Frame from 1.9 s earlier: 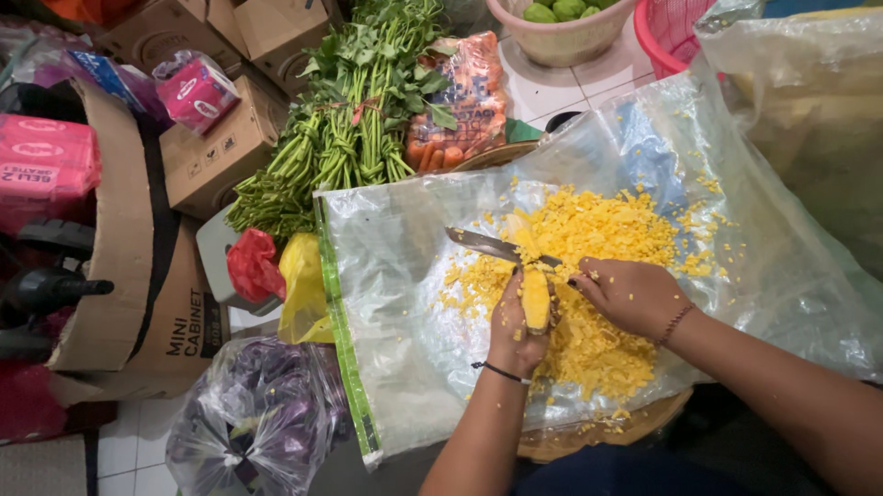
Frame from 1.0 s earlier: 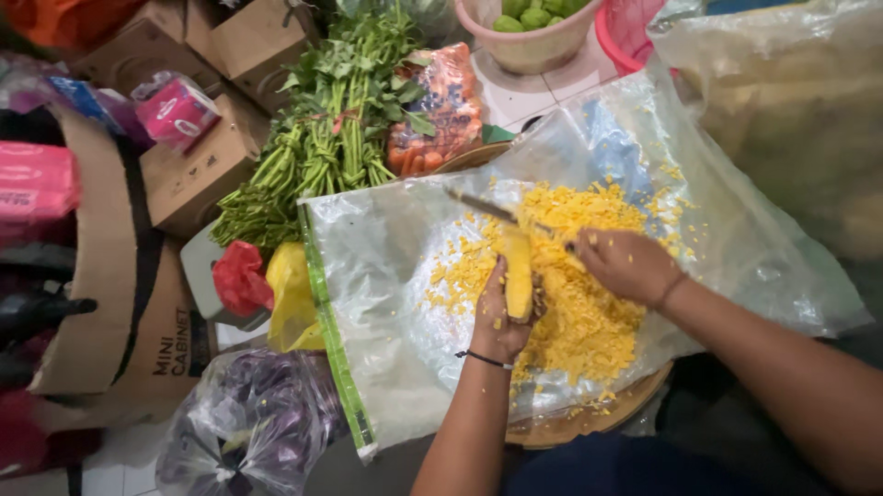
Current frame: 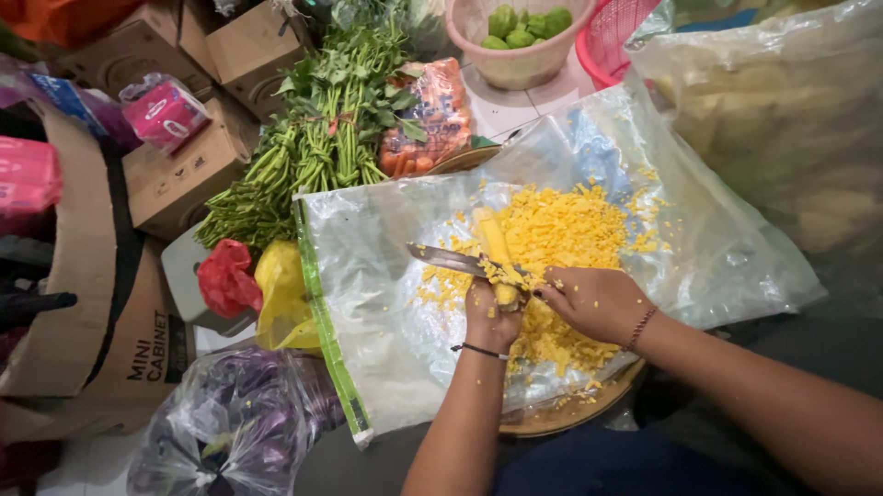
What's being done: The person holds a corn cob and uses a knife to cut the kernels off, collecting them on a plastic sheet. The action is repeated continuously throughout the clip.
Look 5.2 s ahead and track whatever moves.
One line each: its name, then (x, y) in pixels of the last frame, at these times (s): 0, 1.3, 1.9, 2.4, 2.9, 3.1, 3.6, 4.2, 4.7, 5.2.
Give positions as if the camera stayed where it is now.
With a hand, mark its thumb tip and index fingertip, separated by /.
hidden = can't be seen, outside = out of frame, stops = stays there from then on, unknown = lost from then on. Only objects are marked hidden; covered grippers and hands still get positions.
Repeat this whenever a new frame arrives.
corn cob: (495, 254) (518, 264) (521, 270) (517, 276) (458, 265) (462, 269) (484, 261) (519, 278) (532, 278) (475, 263)
knife with wooden handle: (488, 269) (494, 260) (496, 233) (506, 226) (475, 312) (473, 313) (481, 284) (493, 253) (508, 236) (482, 305)
left hand: (480, 259)/(500, 259) (502, 267)/(523, 267) (505, 270)/(525, 278) (501, 274)/(523, 276) (445, 269)/(467, 268) (454, 270)/(473, 269) (479, 278)/(496, 276) (510, 287)/(521, 273) (521, 282)/(540, 282) (461, 272)/(480, 272)
right hand: (545, 291)/(558, 289) (549, 283)/(561, 282) (540, 253)/(548, 251) (547, 251)/(558, 255) (536, 325)/(544, 316) (531, 324)/(540, 313) (533, 298)/(540, 293) (540, 274)/(552, 273) (547, 251)/(561, 255) (545, 319)/(551, 309)

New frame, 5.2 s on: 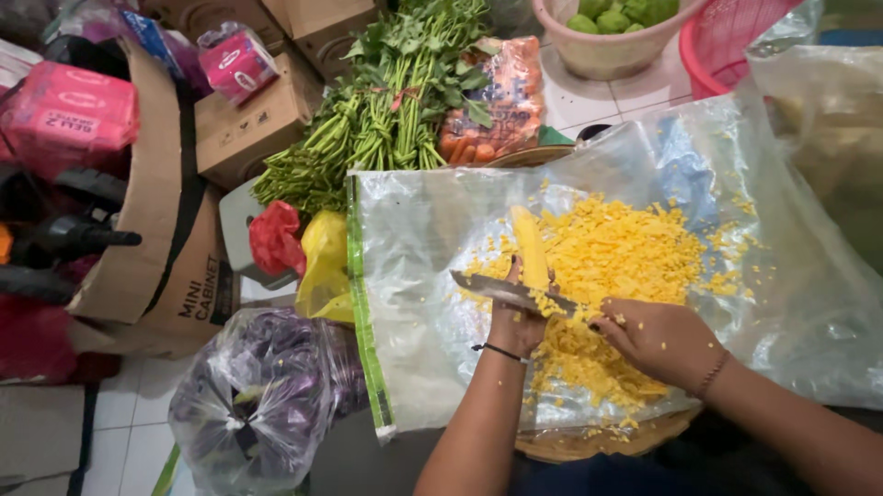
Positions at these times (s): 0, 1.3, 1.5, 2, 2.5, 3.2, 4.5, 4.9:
corn cob: (530, 251) (536, 261) (531, 254) (556, 263) (542, 254) (569, 271) (529, 250) (574, 271)
knife with wooden handle: (533, 298) (545, 263) (532, 303) (534, 274) (539, 273) (558, 233) (526, 300) (559, 239)
left hand: (514, 257)/(534, 260) (527, 265)/(542, 263) (512, 257)/(536, 260) (540, 271)/(554, 269) (533, 271)/(546, 267) (554, 270)/(576, 275) (514, 260)/(530, 256) (557, 277)/(579, 278)
right hand: (601, 324)/(607, 314) (606, 290)/(616, 290) (595, 326)/(604, 319) (583, 299)/(596, 295) (589, 295)/(603, 290) (606, 257)/(616, 258) (587, 322)/(602, 319) (607, 268)/(619, 272)

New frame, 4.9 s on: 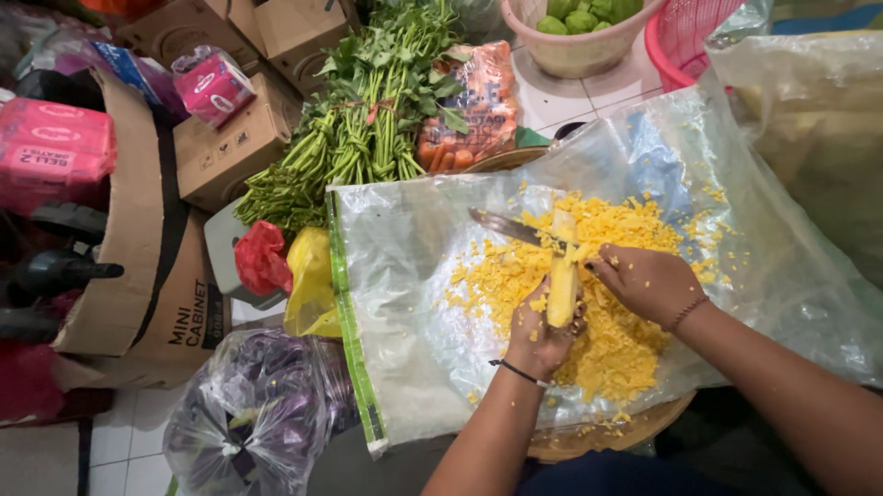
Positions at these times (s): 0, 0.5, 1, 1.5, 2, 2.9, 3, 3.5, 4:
corn cob: (561, 270) (552, 273) (525, 251) (557, 263) (535, 264) (537, 255) (549, 263) (469, 230) (563, 225)
knife with wooden handle: (544, 240) (542, 238) (524, 291) (537, 250) (535, 264) (530, 274) (533, 267) (622, 239) (595, 247)
left hand: (545, 277)/(567, 277) (542, 275)/(557, 276) (511, 272)/(526, 266) (543, 272)/(558, 269) (519, 269)/(541, 271) (524, 275)/(541, 269) (540, 275)/(555, 273) (487, 249)/(472, 228) (575, 276)/(557, 235)
right hand: (592, 265)/(605, 268) (594, 262)/(605, 265) (581, 305)/(597, 301) (588, 272)/(603, 273) (588, 280)/(603, 280) (584, 294)/(602, 296) (583, 290)/(602, 293) (644, 252)/(656, 245) (627, 255)/(623, 235)

